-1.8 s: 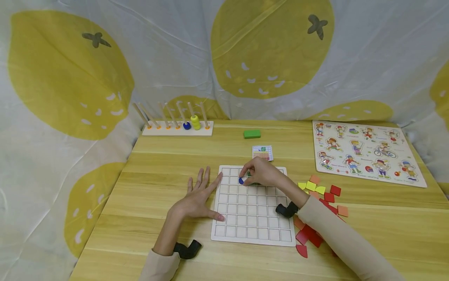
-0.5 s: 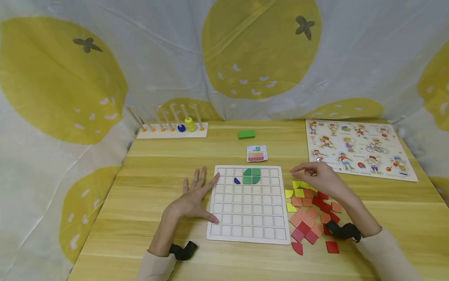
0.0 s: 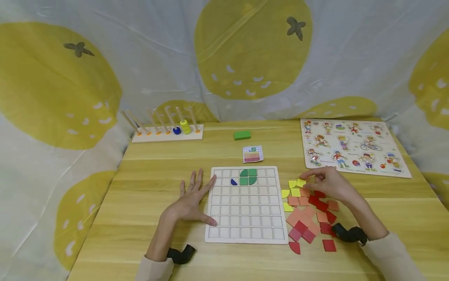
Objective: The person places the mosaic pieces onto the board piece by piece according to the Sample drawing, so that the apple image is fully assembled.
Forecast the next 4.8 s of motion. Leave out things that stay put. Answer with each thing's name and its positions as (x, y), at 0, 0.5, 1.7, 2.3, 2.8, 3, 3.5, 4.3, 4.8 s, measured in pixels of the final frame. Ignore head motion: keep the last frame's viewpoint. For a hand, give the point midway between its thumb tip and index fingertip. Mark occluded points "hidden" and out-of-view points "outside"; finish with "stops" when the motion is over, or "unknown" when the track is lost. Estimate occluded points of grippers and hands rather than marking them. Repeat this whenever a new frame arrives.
yellow quarter-circle mosaic piece: (293, 184) (293, 184) (287, 184) (284, 183) (286, 178) (285, 180) (286, 180) (287, 179) (267, 185)
right hand: (298, 183) (303, 179) (283, 185) (277, 184) (282, 181) (281, 181) (281, 182) (280, 181) (261, 187)

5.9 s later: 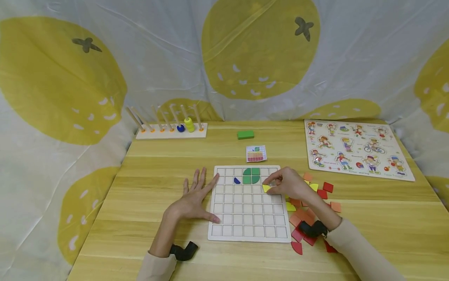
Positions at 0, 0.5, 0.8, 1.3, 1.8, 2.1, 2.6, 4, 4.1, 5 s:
yellow square mosaic piece: (297, 192) (297, 192) (297, 192) (297, 192) (297, 192) (297, 190) (295, 184) (257, 188) stops
right hand: (261, 189) (261, 189) (260, 190) (260, 189) (287, 178) (293, 191) (293, 186) (253, 190) (253, 190) (284, 192)

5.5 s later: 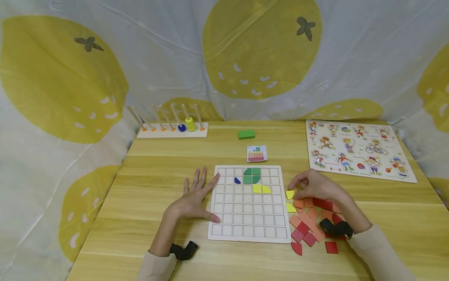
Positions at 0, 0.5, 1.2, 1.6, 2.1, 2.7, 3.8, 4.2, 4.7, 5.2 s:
yellow quarter-circle mosaic piece: (290, 194) (289, 194) (291, 192) (293, 186) (294, 186) (293, 185) (286, 179) (257, 186) (248, 189) (247, 189)
right hand: (286, 195) (284, 196) (285, 193) (289, 187) (292, 188) (292, 187) (283, 182) (255, 187) (245, 191) (244, 192)

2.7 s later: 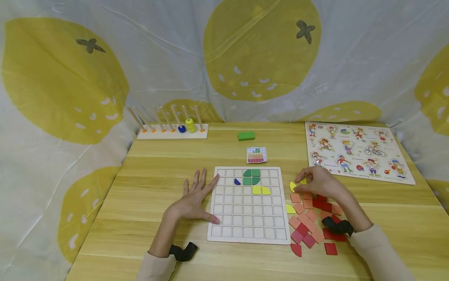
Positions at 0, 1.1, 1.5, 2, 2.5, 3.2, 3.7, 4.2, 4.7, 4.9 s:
yellow quarter-circle mosaic piece: (293, 186) (286, 181) (257, 187) (248, 190) stops
yellow quarter-circle mosaic piece: hidden hidden (313, 189) (313, 189) (313, 189) (313, 189) (313, 189) (312, 189) (305, 187) (302, 187)
right hand: (291, 188) (283, 183) (255, 188) (245, 192) (244, 193) (279, 180) (304, 182) (309, 191) (303, 192) (299, 191)

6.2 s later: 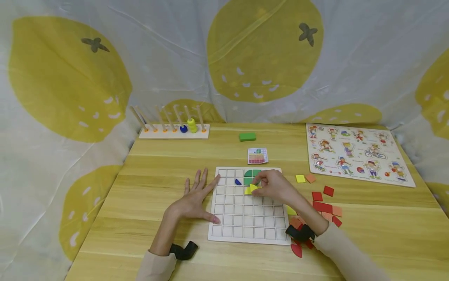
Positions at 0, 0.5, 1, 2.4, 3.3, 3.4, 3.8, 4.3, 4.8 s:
yellow quarter-circle mosaic piece: (253, 188) (240, 189) stops
yellow square mosaic piece: (300, 179) (300, 179) (300, 179) (300, 179) (295, 181) (294, 181) (294, 181) (252, 189) (232, 189)
right hand: (248, 191) (234, 192) (235, 192) (259, 182) (292, 183) (292, 183) (292, 183) (250, 191) (228, 191)

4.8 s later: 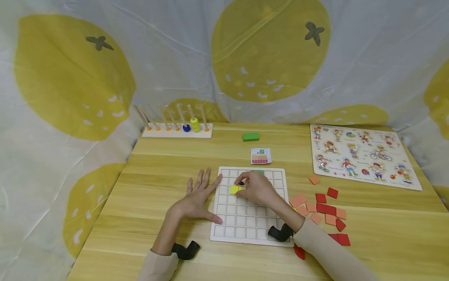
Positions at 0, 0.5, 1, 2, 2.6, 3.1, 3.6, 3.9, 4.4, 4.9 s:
yellow quarter-circle mosaic piece: (294, 212) (294, 212) (294, 212) (294, 210) (296, 197) (296, 196) (292, 189) (245, 190) (224, 190) (223, 190)
right hand: (231, 192) (229, 192) (243, 187) (290, 207) (289, 199) (291, 199) (285, 193) (241, 193) (220, 192) (219, 192)

